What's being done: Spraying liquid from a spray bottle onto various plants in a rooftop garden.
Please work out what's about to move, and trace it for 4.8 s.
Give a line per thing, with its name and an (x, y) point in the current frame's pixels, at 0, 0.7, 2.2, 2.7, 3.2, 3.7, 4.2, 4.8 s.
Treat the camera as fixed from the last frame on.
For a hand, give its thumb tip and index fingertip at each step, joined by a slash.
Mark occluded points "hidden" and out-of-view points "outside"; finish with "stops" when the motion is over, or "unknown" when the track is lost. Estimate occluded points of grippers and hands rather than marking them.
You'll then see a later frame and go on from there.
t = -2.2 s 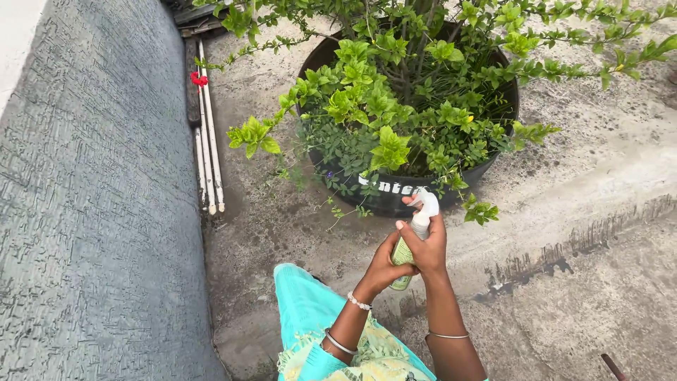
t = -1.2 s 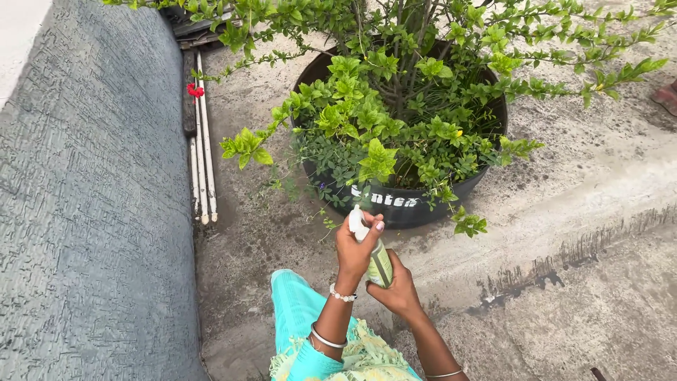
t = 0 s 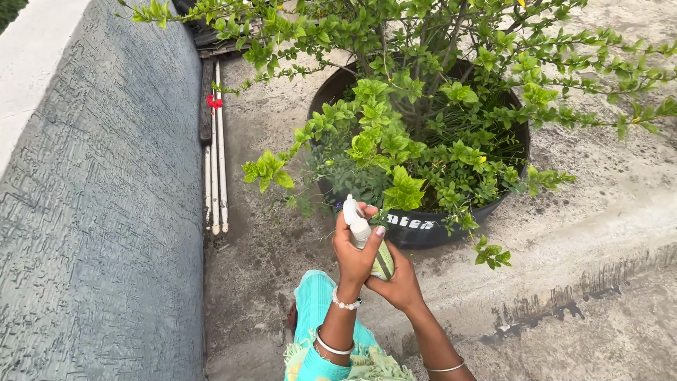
green-labelled spray bottle with white trigger: (370, 243) (366, 256) (393, 296) (458, 298) (484, 290) (517, 293) (507, 293) (509, 299)
left hand: (380, 228)/(362, 206) (387, 250)/(357, 214) (404, 288)/(390, 260) (468, 288)/(458, 260) (487, 274)/(481, 265) (512, 282)/(496, 269) (505, 278)/(489, 267) (491, 279)/(487, 280)
right hand: (366, 278)/(370, 246) (356, 286)/(366, 255) (395, 332)/(410, 305) (452, 334)/(468, 305) (486, 317)/(493, 303) (534, 323)/(524, 307) (527, 320)/(517, 300) (538, 324)/(518, 305)

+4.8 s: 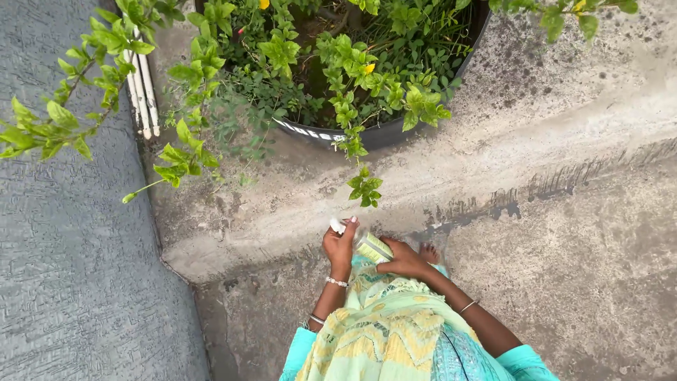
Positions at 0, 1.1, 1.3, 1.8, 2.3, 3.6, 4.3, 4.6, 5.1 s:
green-labelled spray bottle with white trigger: (365, 242) (389, 244) (391, 245) (393, 250) (406, 227) (416, 220) (444, 190) (449, 174) (431, 180)
left hand: (353, 222)/(352, 221) (374, 229)/(367, 224) (392, 237)/(369, 225) (406, 249)/(389, 239) (430, 241)/(399, 225) (438, 242)/(409, 228) (464, 216)/(442, 199) (467, 204)/(448, 186) (450, 206)/(433, 182)
right hand: (379, 272)/(374, 248) (408, 268)/(394, 246) (403, 271)/(390, 242) (412, 249)/(396, 229) (389, 234)/(387, 193) (398, 209)/(403, 201) (423, 188)/(433, 166) (429, 173)/(441, 150) (410, 180)/(422, 158)

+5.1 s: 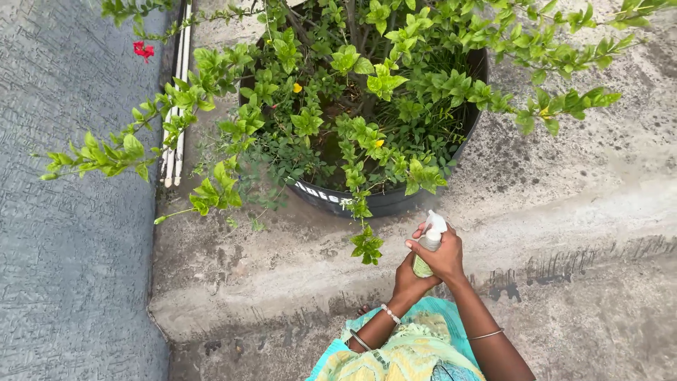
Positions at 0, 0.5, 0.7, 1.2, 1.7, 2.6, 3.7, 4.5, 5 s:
green-labelled spray bottle with white trigger: (428, 249) (429, 246) (432, 238) (426, 251) (425, 251) (425, 251) (419, 252) (412, 242) (406, 220)
left hand: (443, 276)/(430, 251) (439, 269)/(432, 247) (442, 265)/(437, 244) (442, 277)/(432, 254) (436, 278)/(426, 255) (434, 279)/(426, 257) (430, 278)/(425, 258) (424, 268)/(417, 246) (421, 243)/(409, 229)
right hand: (409, 244)/(422, 226) (412, 245)/(431, 209) (416, 235)/(431, 210) (410, 251)/(420, 229) (409, 253)/(418, 229) (410, 253)/(424, 223) (405, 252)/(416, 228) (398, 240)/(410, 211) (394, 215)/(402, 194)

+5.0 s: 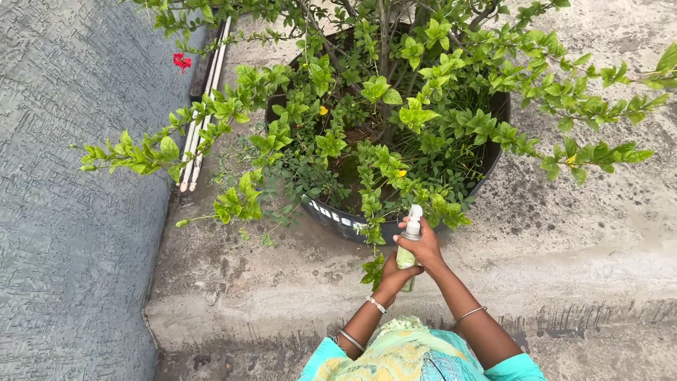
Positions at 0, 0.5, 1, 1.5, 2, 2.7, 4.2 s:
green-labelled spray bottle with white trigger: (408, 244) (407, 242) (416, 246) (417, 257) (420, 268) (423, 274) (368, 254)
left hand: (422, 269)/(411, 255) (419, 264)/(408, 251) (428, 269)/(418, 254) (428, 281)/(418, 266) (430, 297)/(419, 274) (432, 303)/(422, 280) (375, 234)/(364, 225)
right hand: (396, 238)/(406, 218) (394, 236)/(403, 217) (403, 237)/(414, 220) (404, 247)/(417, 231) (406, 263)/(420, 243) (408, 266)/(419, 255) (363, 286)/(368, 274)

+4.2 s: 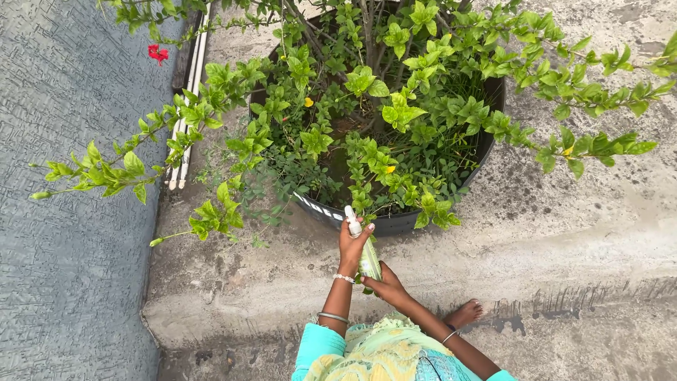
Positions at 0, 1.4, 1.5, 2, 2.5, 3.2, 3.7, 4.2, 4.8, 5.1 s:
green-labelled spray bottle with white trigger: (364, 247) (360, 263) (360, 264) (359, 271) (356, 276) (373, 313) (426, 312) (512, 318) (575, 252) (589, 240)
left hand: (370, 226)/(359, 218) (367, 246)/(355, 239) (367, 248)/(353, 237) (364, 252)/(351, 242) (363, 260)/(348, 247) (380, 298)/(365, 287) (445, 317)/(425, 290) (524, 352)/(486, 293) (575, 289)/(560, 252) (586, 283)/(574, 246)
right hand: (361, 279)/(366, 266) (357, 294)/(362, 281) (357, 296)/(362, 284) (355, 302)/(360, 282) (352, 308)/(355, 292) (374, 348)/(377, 328) (414, 338)/(423, 295) (509, 322)/(514, 274) (559, 234)/(580, 218) (580, 219)/(608, 201)

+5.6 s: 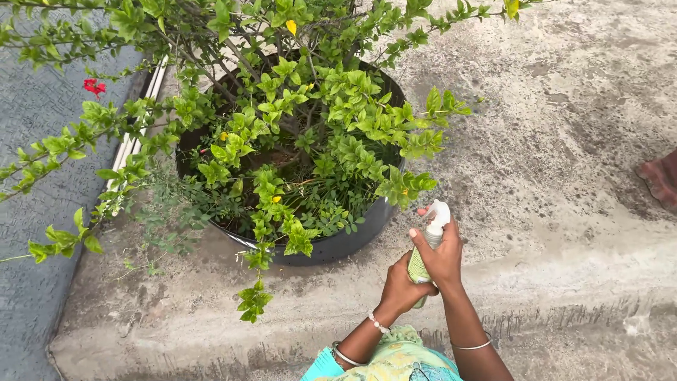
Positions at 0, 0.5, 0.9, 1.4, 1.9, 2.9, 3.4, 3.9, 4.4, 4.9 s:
green-labelled spray bottle with white trigger: (426, 252) (433, 248) (436, 250) (429, 252) (419, 255) (417, 256) (409, 255) (400, 255) (393, 262) (392, 264)
left hand: (436, 291)/(427, 264) (450, 285)/(438, 259) (452, 285)/(439, 258) (444, 286)/(432, 258) (435, 286)/(423, 262) (432, 286)/(418, 264) (426, 284)/(413, 261) (415, 284)/(405, 261) (403, 288)/(405, 272) (405, 285)/(402, 267)
right hand: (412, 229)/(427, 212) (418, 230)/(433, 208) (419, 232)/(433, 211) (410, 235)/(425, 218) (401, 237)/(413, 226) (403, 239)/(412, 235) (393, 239)/(403, 232) (387, 241)/(396, 230) (374, 249)/(388, 231) (374, 253)/(385, 232)

